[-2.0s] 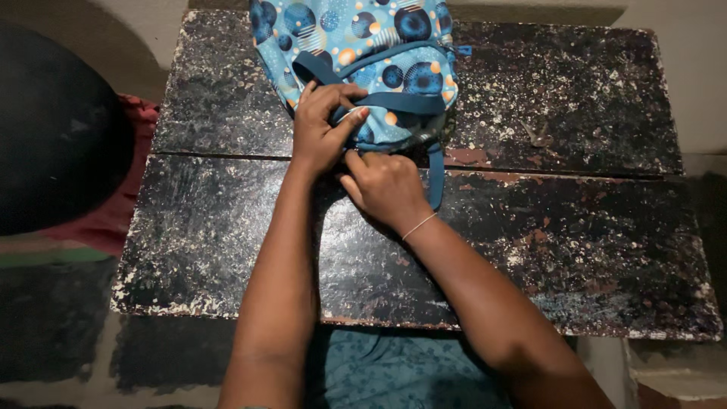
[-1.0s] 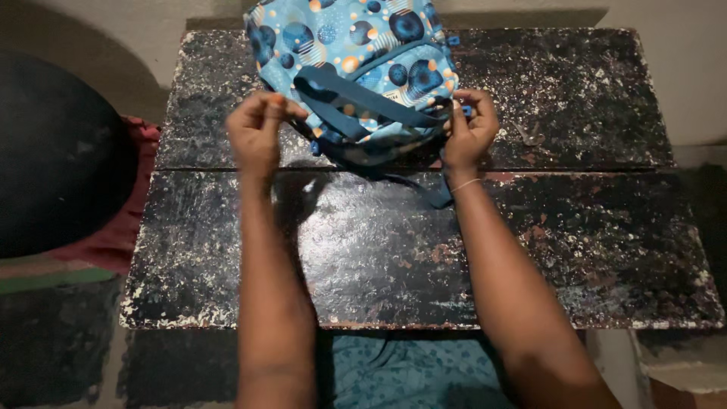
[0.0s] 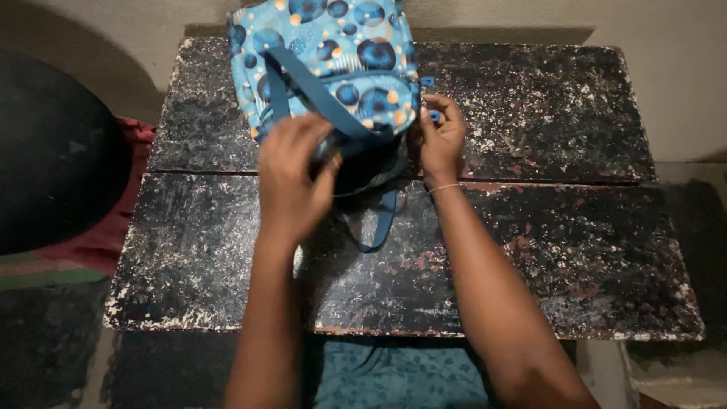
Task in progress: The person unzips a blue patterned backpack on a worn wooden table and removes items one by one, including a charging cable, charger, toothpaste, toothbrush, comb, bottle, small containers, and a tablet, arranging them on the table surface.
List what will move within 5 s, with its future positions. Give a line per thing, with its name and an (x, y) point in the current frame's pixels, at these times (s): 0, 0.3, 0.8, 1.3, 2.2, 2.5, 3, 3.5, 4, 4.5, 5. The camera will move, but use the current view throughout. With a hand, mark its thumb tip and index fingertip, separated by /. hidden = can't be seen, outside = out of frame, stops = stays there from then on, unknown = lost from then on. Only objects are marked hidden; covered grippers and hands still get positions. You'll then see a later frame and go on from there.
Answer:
blue patterned backpack: (327, 82) (323, 92) (321, 95) (319, 98) (330, 90) (326, 90) (319, 90) (314, 85) (310, 91) (308, 87) (316, 83)
left hand: (337, 159)/(328, 127) outside/(474, 386) (362, 229)/(357, 175) (328, 197)/(332, 185) (380, 177)/(406, 128) (381, 155)/(400, 131) (372, 174)/(389, 153) (277, 254)/(290, 200) (274, 94)/(275, 69) (274, 108)/(256, 64) (325, 196)/(330, 132)
right hand: (421, 109)/(428, 97) (412, 114)/(414, 107) (401, 125)/(403, 112) (400, 125)/(401, 116) (412, 126)/(411, 117) (417, 121)/(419, 114) (431, 106)/(437, 100) (418, 112)/(413, 98) (354, 154)/(353, 138) (337, 147)/(338, 135) (355, 126)/(357, 118)

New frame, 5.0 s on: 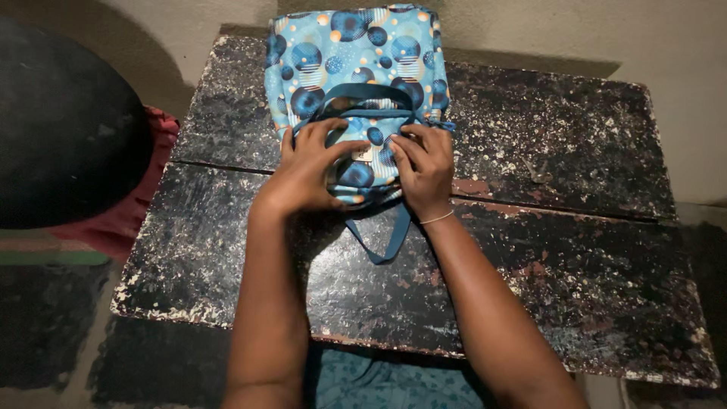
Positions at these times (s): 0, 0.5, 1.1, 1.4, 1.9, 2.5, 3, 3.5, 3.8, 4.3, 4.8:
blue patterned backpack: (358, 100) (351, 105) (342, 112) (338, 106) (341, 107) (345, 103) (348, 101) (356, 97) (359, 99) (362, 90) (347, 101)
green bottle with black cap: hidden hidden hidden hidden hidden hidden hidden (387, 185) (559, 146) (572, 109) (555, 104)
left hand: (353, 213)/(366, 150) (343, 148)/(339, 100) (297, 129)/(289, 110) (294, 119)/(292, 129) (313, 132)/(288, 121) (311, 124)/(302, 120) (325, 135)/(318, 130) (334, 131)/(326, 127) (333, 133)/(325, 127) (330, 132)/(316, 143) (337, 154)/(335, 112)
right hand: (392, 146)/(395, 138) (387, 157)/(405, 118) (361, 200)/(353, 182) (363, 192)/(377, 164) (382, 166)/(411, 137) (355, 180)/(375, 151) (337, 169)/(359, 150) (376, 218)/(421, 174) (611, 146)/(670, 129) (591, 66)/(656, 63) (522, 102)/(612, 100)

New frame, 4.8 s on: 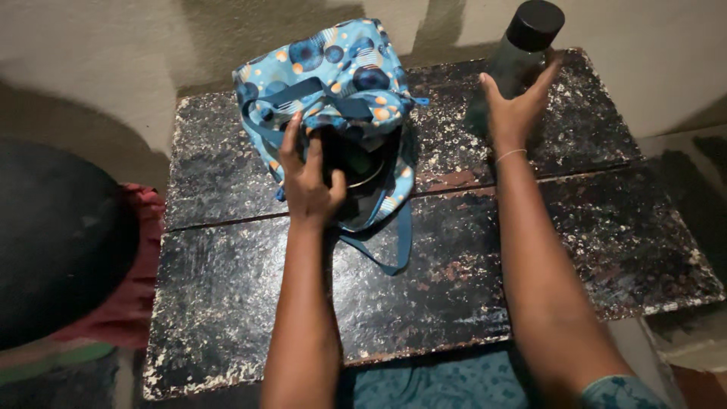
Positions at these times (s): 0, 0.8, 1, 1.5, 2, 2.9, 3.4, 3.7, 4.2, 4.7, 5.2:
blue patterned backpack: (327, 116) (318, 122) (318, 115) (321, 113) (323, 108) (332, 102) (323, 108) (320, 110) (318, 111) (318, 114) (322, 116)
white charger with orange and white cable: hidden hidden hidden hidden hidden hidden hidden hidden hidden (341, 160) (405, 179)
left hand: (330, 167)/(319, 129) (314, 165)/(311, 133) (316, 167)/(313, 137) (323, 166)/(317, 136) (322, 166)/(318, 136) (312, 150)/(321, 123) (312, 148)/(324, 127) (312, 150)/(325, 129) (309, 153)/(324, 131) (299, 161)/(318, 129) (303, 161)/(316, 130)
right hand: (482, 77)/(560, 54) (388, 172)/(389, 163) (370, 173)/(363, 151) (374, 183)/(371, 157) (375, 157)/(366, 140) (591, 183)/(590, 180) (410, 196)/(398, 169) (336, 152)/(346, 108) (338, 124)/(343, 93) (361, 170)/(362, 151) (478, 166)/(486, 148)

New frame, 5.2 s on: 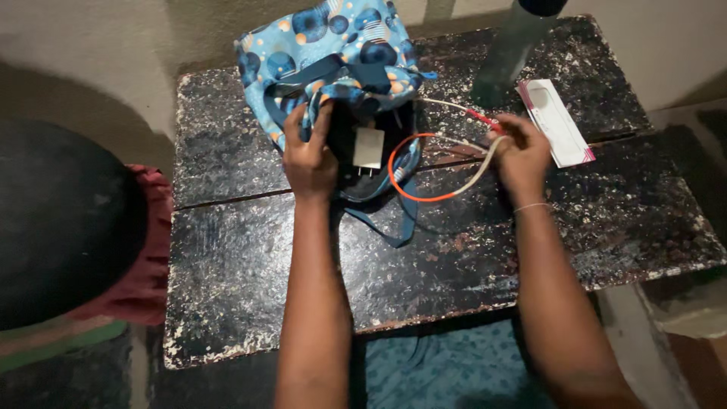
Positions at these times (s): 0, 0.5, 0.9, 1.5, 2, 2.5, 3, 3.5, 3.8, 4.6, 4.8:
blue patterned backpack: (333, 89) (336, 88) (336, 82) (339, 81) (345, 77) (344, 84) (334, 88) (297, 91) stops
white charger with orange and white cable: (415, 153) (385, 156) (358, 166) (439, 164) (545, 172) (530, 166) (544, 163) stops
left hand: (315, 136)/(328, 102) (326, 141)/(326, 114) (336, 142)/(328, 119) (328, 134)/(332, 112) (327, 135)/(330, 108) (329, 137)/(331, 108) (317, 140)/(319, 111) (297, 126)/(302, 117) (286, 140)/(284, 110) (285, 136)/(279, 103) (282, 131)/(282, 105)
right hand: (488, 137)/(496, 117) (430, 155)/(443, 119) (360, 166)/(382, 139) (440, 175)/(455, 141) (566, 188)/(570, 148) (567, 183)/(552, 146) (396, 179)/(406, 135) (347, 156)/(350, 122) (334, 167)/(330, 142) (327, 164)/(333, 152) (331, 156)/(331, 128)

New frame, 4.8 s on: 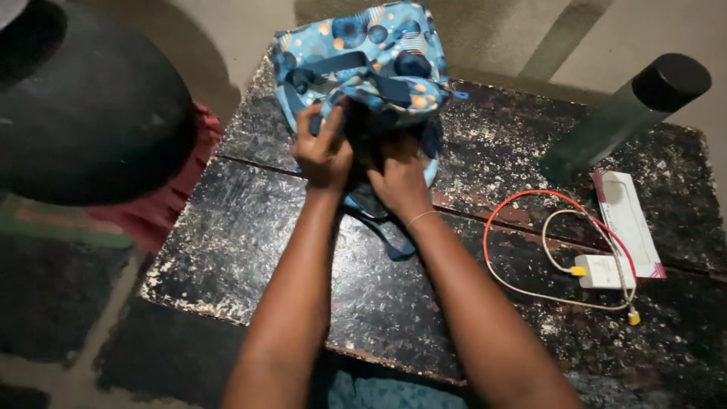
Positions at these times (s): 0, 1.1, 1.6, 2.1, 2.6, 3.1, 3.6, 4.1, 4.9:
blue patterned backpack: (362, 93) (369, 107) (369, 104) (366, 102) (371, 103) (371, 96) (370, 95) (367, 96) (362, 95)
red and white toothpaste tube: hidden hidden hidden hidden hidden (384, 166) (518, 143) (487, 149) (483, 163)
left hand: (332, 125)/(341, 101) (368, 140)/(381, 134) (366, 136)/(375, 132) (350, 138)/(361, 123) (354, 145)/(358, 121) (351, 131)/(352, 109) (340, 124)/(338, 103) (340, 124)/(338, 101) (351, 121)/(355, 118)
right hand: (370, 167)/(380, 142) (370, 166)/(375, 142) (367, 162)/(373, 143) (375, 158)/(378, 147) (380, 170)/(397, 144) (401, 192)/(401, 171) (483, 159)/(523, 135) (470, 172)/(483, 144) (370, 183)/(382, 151)

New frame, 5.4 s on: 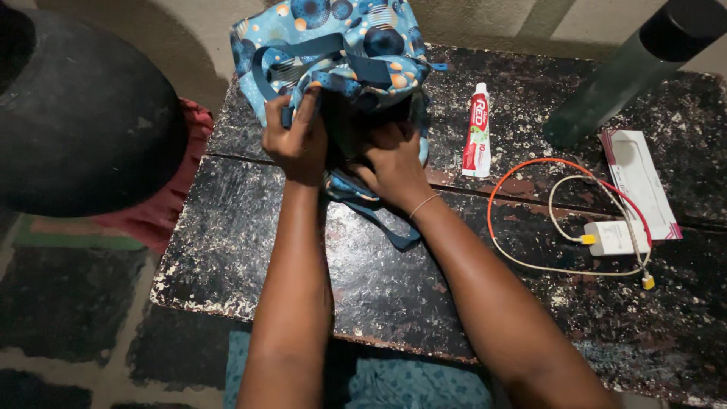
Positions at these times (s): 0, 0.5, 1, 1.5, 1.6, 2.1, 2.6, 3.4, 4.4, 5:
blue patterned backpack: (334, 73) (331, 76) (329, 73) (327, 76) (326, 77) (327, 79) (326, 83) (307, 79) (310, 80) (310, 87)
green plastic comb: hidden hidden hidden hidden hidden (347, 157) (358, 134) (388, 89) (427, 107) (427, 118)
left hand: (307, 102)/(315, 85) (305, 111)/(314, 84) (310, 111)/(313, 85) (311, 109)/(314, 85) (310, 110)/(313, 84) (315, 113)/(315, 85) (330, 104)/(305, 69) (274, 107)/(257, 66) (288, 113)/(278, 69) (316, 103)/(325, 91)
right hand: (352, 170)/(355, 146) (357, 164)/(353, 133) (356, 163)/(359, 139) (350, 172)/(349, 155) (350, 173)/(349, 156) (349, 175)/(354, 151) (376, 156)/(374, 135) (427, 139)/(432, 134) (406, 129)/(411, 122) (363, 155)/(364, 127)

